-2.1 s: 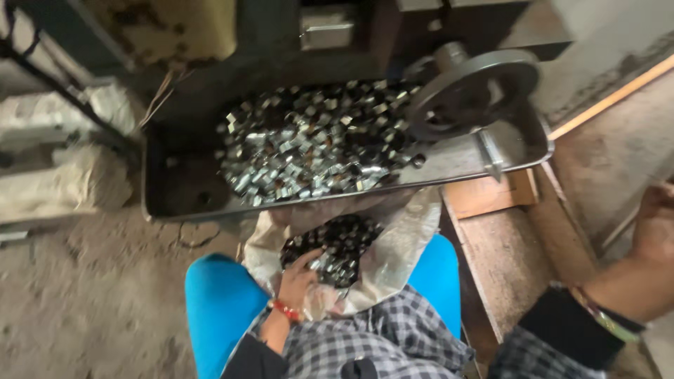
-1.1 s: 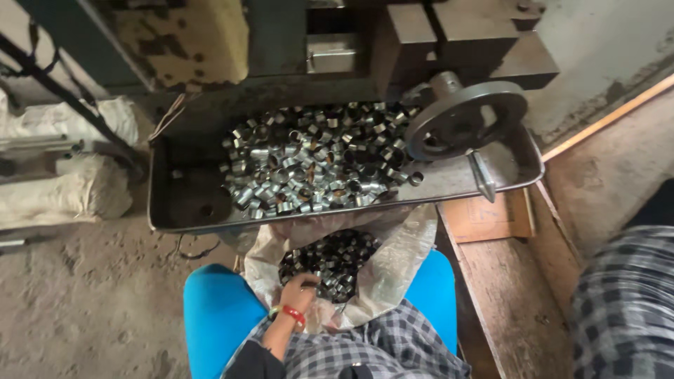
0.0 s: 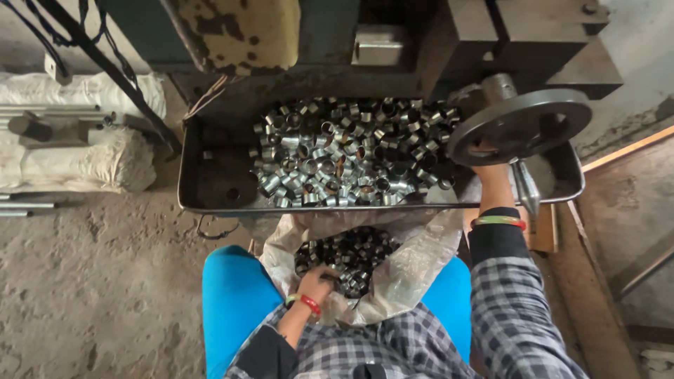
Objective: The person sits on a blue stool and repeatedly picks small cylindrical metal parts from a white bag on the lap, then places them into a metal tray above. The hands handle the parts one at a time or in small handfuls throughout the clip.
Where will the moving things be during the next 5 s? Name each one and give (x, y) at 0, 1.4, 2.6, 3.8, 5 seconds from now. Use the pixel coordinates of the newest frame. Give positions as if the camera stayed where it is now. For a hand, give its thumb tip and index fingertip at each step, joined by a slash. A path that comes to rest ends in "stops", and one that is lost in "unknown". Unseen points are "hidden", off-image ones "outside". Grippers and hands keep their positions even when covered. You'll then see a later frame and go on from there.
handful of metal rings: hidden hidden (269, 172) (335, 253) hidden
handful of metal rings: hidden hidden (432, 169) (424, 240) (382, 269)
left hand: (330, 281)/(337, 273) (339, 271)/(351, 264) (279, 186)/(261, 150) (326, 247)/(341, 224) (291, 174)/(263, 140)
right hand: (460, 151)/(470, 138) (396, 231)/(373, 229) (422, 185)/(429, 155) (439, 237)/(419, 216) (396, 257)/(380, 248)

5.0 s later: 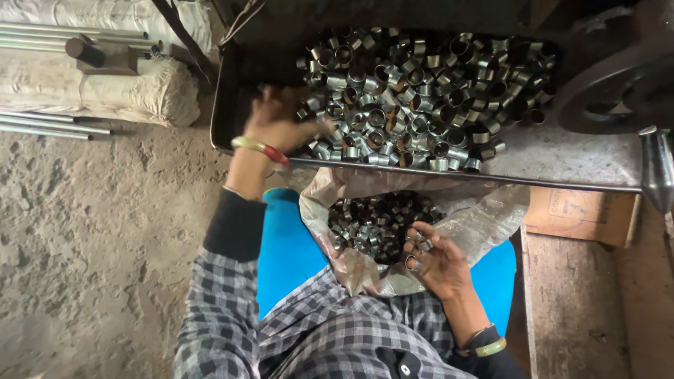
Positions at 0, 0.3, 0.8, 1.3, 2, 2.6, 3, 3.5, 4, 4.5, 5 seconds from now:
handful of metal rings: (418, 248) (416, 249) (418, 249) (402, 252) (406, 256) (408, 254) (402, 255) (401, 251) (403, 249) (403, 242) (397, 259)
handful of metal rings: hidden (314, 128) (299, 108) (375, 238) (389, 244) (378, 239) hidden hidden hidden hidden hidden
handful of metal rings: hidden hidden hidden hidden hidden hidden hidden (310, 100) (298, 97) (368, 243) (379, 246)
left hand: (333, 129)/(308, 86) (330, 154)/(302, 93) (302, 104)/(308, 78) (381, 225)/(385, 212) (373, 234)/(384, 231) (379, 245)/(378, 218) (350, 160)/(336, 126) (313, 117)/(301, 72) (294, 103)/(288, 77) (365, 220)/(374, 229) (376, 233)/(392, 230)
right hand: (436, 239)/(419, 226) (430, 233)/(415, 226) (425, 233)/(413, 225) (420, 232)/(400, 228) (410, 238)/(402, 227) (421, 232)/(401, 230) (426, 228)/(396, 232) (418, 223)/(393, 228) (420, 223)/(396, 226) (417, 239)/(407, 213) (391, 252)/(390, 220)

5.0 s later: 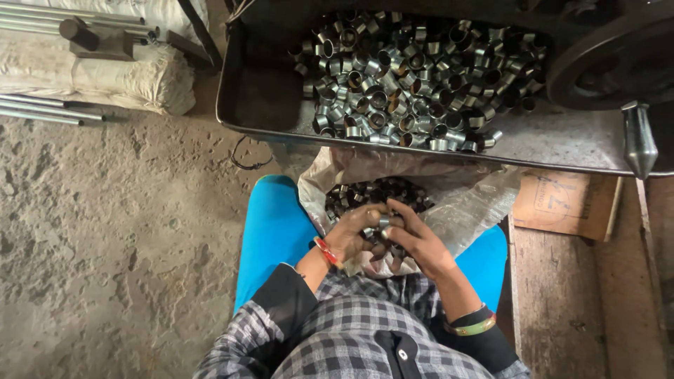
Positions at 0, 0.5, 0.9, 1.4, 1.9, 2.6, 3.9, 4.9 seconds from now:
handful of metal rings: hidden hidden hidden hidden hidden (331, 59) (389, 208) (359, 231)
handful of metal rings: hidden hidden hidden hidden hidden (494, 124) (502, 119) (483, 168)
left hand: (375, 212)/(390, 211) (379, 222)/(390, 215) (376, 222)/(384, 215) (386, 227)/(391, 216) (365, 126)/(367, 113) (335, 79)/(335, 46) (375, 214)/(396, 191) (358, 206)/(380, 208)
right hand: (389, 230)/(387, 200) (384, 236)/(391, 194) (380, 233)/(385, 218) (396, 231)/(396, 205) (523, 138)/(545, 129) (474, 132)/(498, 110) (479, 132)/(512, 102) (497, 162)/(504, 134)

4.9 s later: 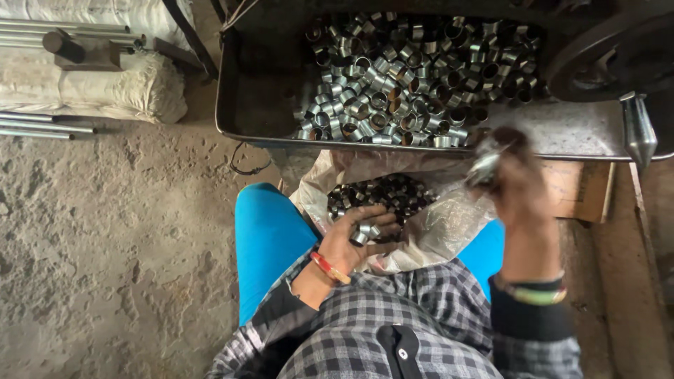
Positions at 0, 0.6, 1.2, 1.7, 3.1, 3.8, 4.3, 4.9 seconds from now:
handful of metal rings: (364, 233) (382, 248) hidden hidden hidden hidden hidden hidden
handful of metal rings: (485, 163) (412, 236) (428, 242) (411, 225) hidden hidden hidden hidden
handful of metal rings: hidden hidden hidden hidden (307, 107) (398, 223) (362, 209) (358, 219)
handful of metal rings: hidden hidden hidden hidden (470, 119) (417, 236) (405, 230) hidden
left hand: (361, 208)/(384, 209) (393, 238)/(400, 227) (379, 213)/(381, 207) (338, 113)/(305, 89) (281, 74)/(318, 72) (421, 228)/(415, 205) (359, 207)/(366, 201) (357, 211)/(367, 212)
right hand: (500, 157)/(506, 129) (404, 244)/(410, 220) (447, 238)/(430, 221) (424, 217)/(402, 200) (455, 129)/(476, 106) (437, 208)/(402, 209) (444, 202)/(395, 205) (476, 162)/(499, 123)

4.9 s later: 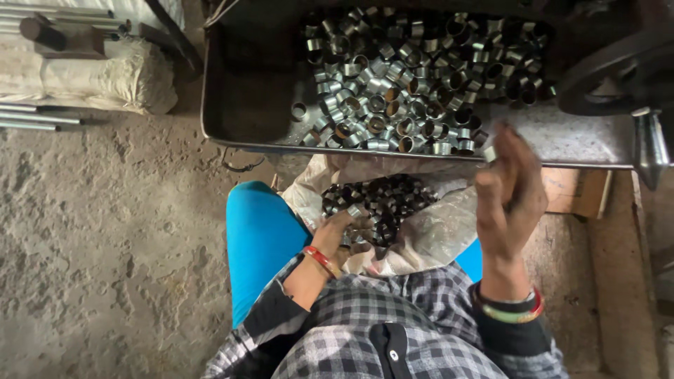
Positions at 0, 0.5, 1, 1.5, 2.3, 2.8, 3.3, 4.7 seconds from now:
handful of metal rings: (356, 221) (353, 225) (359, 224) (385, 235) (379, 226) hidden hidden hidden
handful of metal rings: hidden (464, 119) (522, 123) (435, 249) (432, 244) (427, 245) (424, 231) hidden
left hand: (355, 213)/(364, 213) (353, 219)/(362, 214) (349, 205)/(373, 203) (403, 247)/(411, 211) (383, 230)/(376, 204) (369, 220)/(372, 220) (360, 221)/(362, 218) (324, 131)/(321, 101)
right hand: (480, 174)/(505, 130) (442, 139)/(476, 97) (529, 108)/(519, 100) (453, 236)/(429, 225) (461, 230)/(431, 216) (469, 220)/(420, 216) (470, 212)/(416, 204) (496, 126)/(513, 92)

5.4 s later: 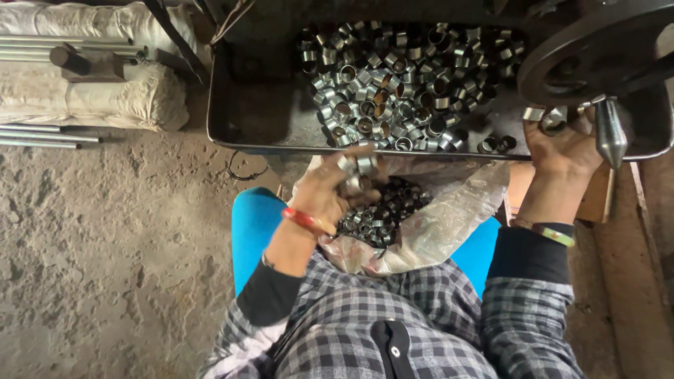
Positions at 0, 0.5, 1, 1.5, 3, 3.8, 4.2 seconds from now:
handful of metal rings: (358, 173) (376, 217) hidden hidden hidden hidden hidden
handful of metal rings: (550, 118) (486, 175) (432, 215) (392, 224) hidden hidden hidden
handful of metal rings: hidden hidden hidden hidden (320, 113) (352, 192) (368, 228)
handful of metal rings: hidden hidden hidden hidden (470, 126) (485, 153) (391, 221)
left hand: (349, 161)/(370, 146) (371, 209)/(380, 194) (353, 226)/(359, 224) (388, 239)/(386, 217) (330, 138)/(308, 100) (330, 159)/(359, 160) (355, 199)/(378, 202)
right hand: (596, 103)/(582, 89) (524, 176)/(509, 159) (477, 206)/(446, 191) (410, 193)/(390, 192) (470, 147)/(481, 120) (505, 156)/(490, 136) (386, 231)/(383, 210)

